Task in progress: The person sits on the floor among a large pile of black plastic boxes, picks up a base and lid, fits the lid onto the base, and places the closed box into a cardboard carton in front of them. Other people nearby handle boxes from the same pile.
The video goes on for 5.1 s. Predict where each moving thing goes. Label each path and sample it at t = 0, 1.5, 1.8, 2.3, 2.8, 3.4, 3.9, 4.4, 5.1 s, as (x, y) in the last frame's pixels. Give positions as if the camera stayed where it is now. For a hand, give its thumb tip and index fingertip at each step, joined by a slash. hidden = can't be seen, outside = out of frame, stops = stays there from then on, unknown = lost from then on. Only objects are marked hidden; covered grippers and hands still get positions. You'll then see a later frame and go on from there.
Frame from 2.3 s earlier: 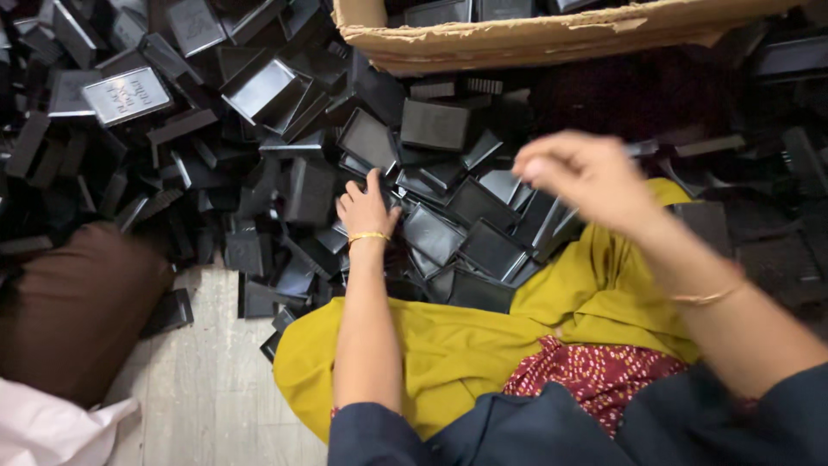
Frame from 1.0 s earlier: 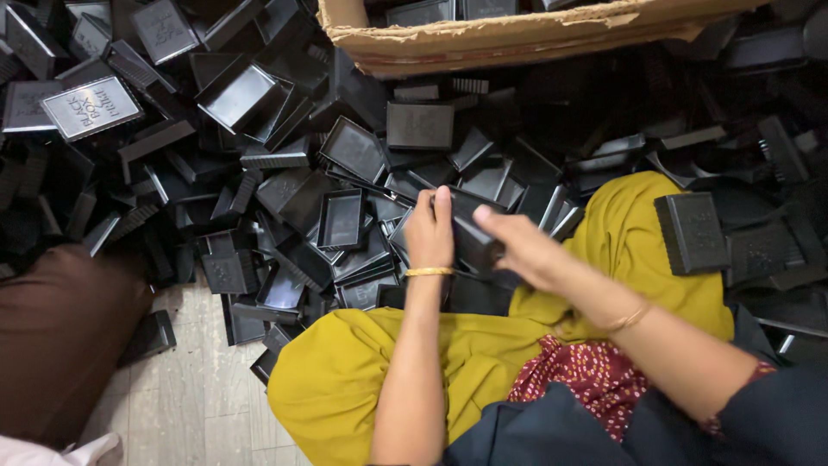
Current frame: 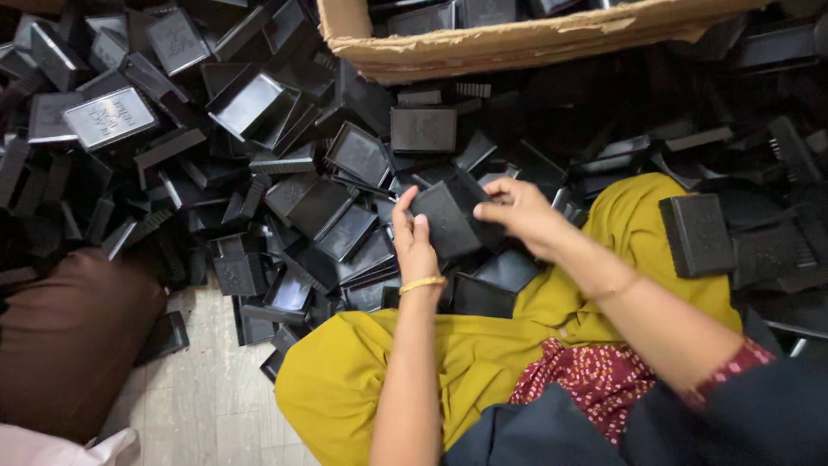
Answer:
black plastic box lid: (476, 207) (475, 234) (472, 239) (509, 36) hidden hidden hidden hidden hidden
black plastic box base: (442, 220) (460, 242) (467, 258) (504, 49) hidden hidden hidden hidden hidden
black plastic box base: (423, 129) (423, 129) (423, 129) (423, 129) (452, 193) (452, 239) (462, 245) (471, 248) (464, 245)
black plastic box lid: hidden (539, 215) (539, 215) (539, 215) (528, 237) (472, 231) (475, 234) (480, 242) (484, 231)
left hand: (423, 211)/(418, 188) (427, 206)/(446, 192) (421, 200)/(442, 209) (433, 170)/(433, 174) (448, 222)/(432, 204) (423, 208)/(449, 184) (440, 213)/(457, 189) (445, 220)/(461, 198) (438, 211)/(459, 180)
right hand: (476, 216)/(477, 199) (468, 267)/(477, 210) (482, 252)/(471, 238) (567, 42)/(559, 54) (551, 243)/(524, 230) (469, 243)/(477, 197) (473, 250)/(476, 211) (478, 247)/(477, 217) (482, 247)/(496, 194)

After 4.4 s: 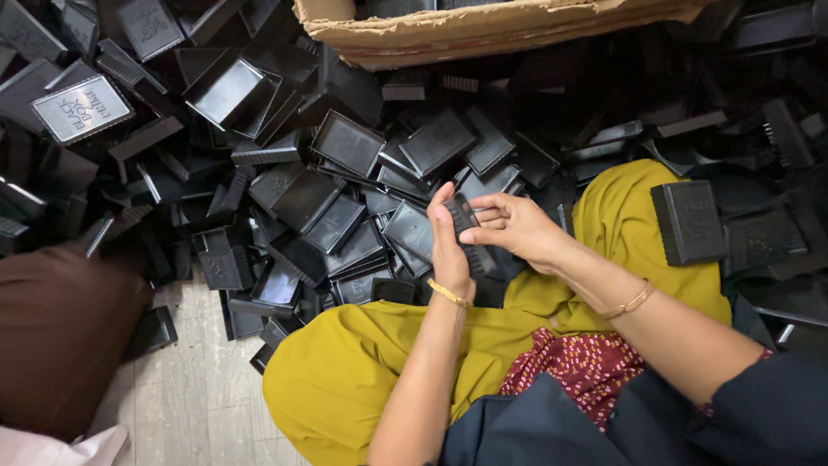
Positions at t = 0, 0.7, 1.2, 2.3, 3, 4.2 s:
black plastic box base: (437, 142) (437, 142) (437, 142) (445, 135) (459, 235) (455, 256)
black plastic box lid: hidden hidden hidden (539, 236) (486, 239) (468, 250)
left hand: (435, 210)/(451, 188) (426, 202)/(448, 169) (437, 207)/(453, 173) (463, 161)/(429, 106) (425, 211)/(449, 197) (413, 203)/(440, 198)
right hand: (468, 237)/(468, 208) (472, 238)/(486, 184) (472, 255)/(482, 195) (507, 189)/(501, 176) (482, 257)/(489, 214) (476, 259)/(465, 235)

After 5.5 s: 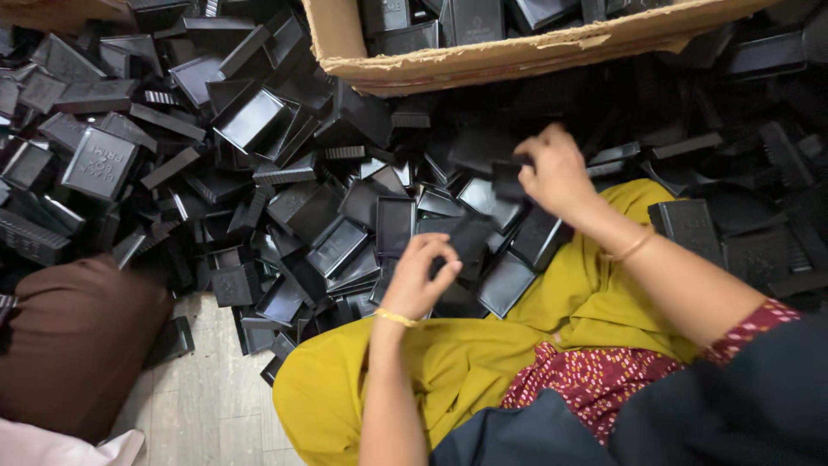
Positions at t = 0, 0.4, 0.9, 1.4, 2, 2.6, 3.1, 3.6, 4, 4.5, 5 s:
black plastic box base: (466, 241) (452, 242) (459, 245) (454, 263) hidden hidden hidden hidden hidden hidden hidden
black plastic box lid: (507, 175) (471, 245) (470, 242) (458, 248) hidden hidden hidden hidden hidden hidden hidden
black plastic box base: hidden hidden hidden (453, 227) (463, 232) (451, 235) (454, 253) hidden hidden hidden hidden
black plastic box lid: hidden (461, 176) (461, 176) (461, 176) (461, 176) (471, 222) (460, 236) hidden hidden hidden hidden
black plastic box base: hidden hidden hidden hidden hidden (426, 176) (426, 176) (429, 184) (442, 179) (438, 229) (437, 251)
black plastic box lid: hidden hidden hidden hidden hidden hidden hidden (466, 235) (452, 239) (452, 216) (443, 240)
left hand: (454, 262)/(447, 257) (426, 220)/(431, 203) (416, 221)/(437, 203) (400, 218)/(426, 229) (473, 251)/(462, 206) (412, 204)/(442, 191) (407, 206)/(432, 217) (427, 189)/(424, 168) (426, 194)/(415, 170) (391, 205)/(417, 184) (389, 206)/(423, 214)
right hand: (521, 175)/(521, 160) (475, 279)/(489, 250) (467, 279)/(476, 222) (474, 276)/(479, 251) (490, 198)/(500, 179) (479, 255)/(486, 206) (480, 265)/(479, 244) (573, 64)/(568, 60) (465, 264)/(471, 230) (461, 243)/(469, 202) (464, 260)/(461, 241)

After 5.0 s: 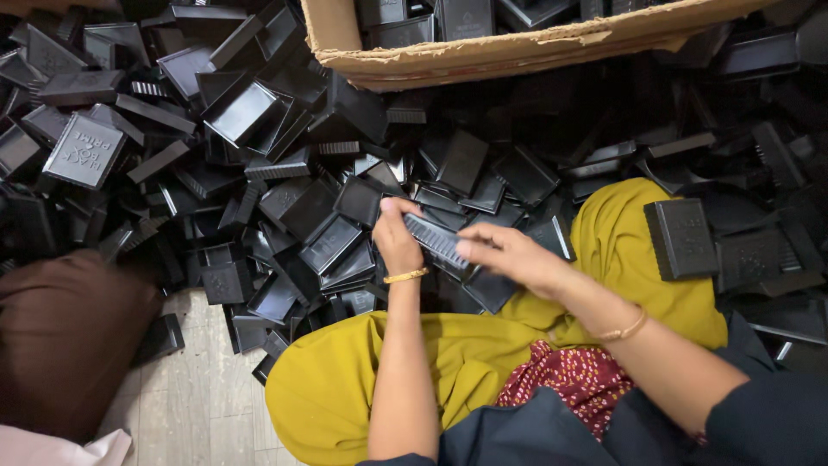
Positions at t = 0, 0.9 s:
left hand: (383, 202)/(417, 211) (404, 210)/(391, 184)
right hand: (459, 257)/(455, 238) (498, 252)/(494, 231)

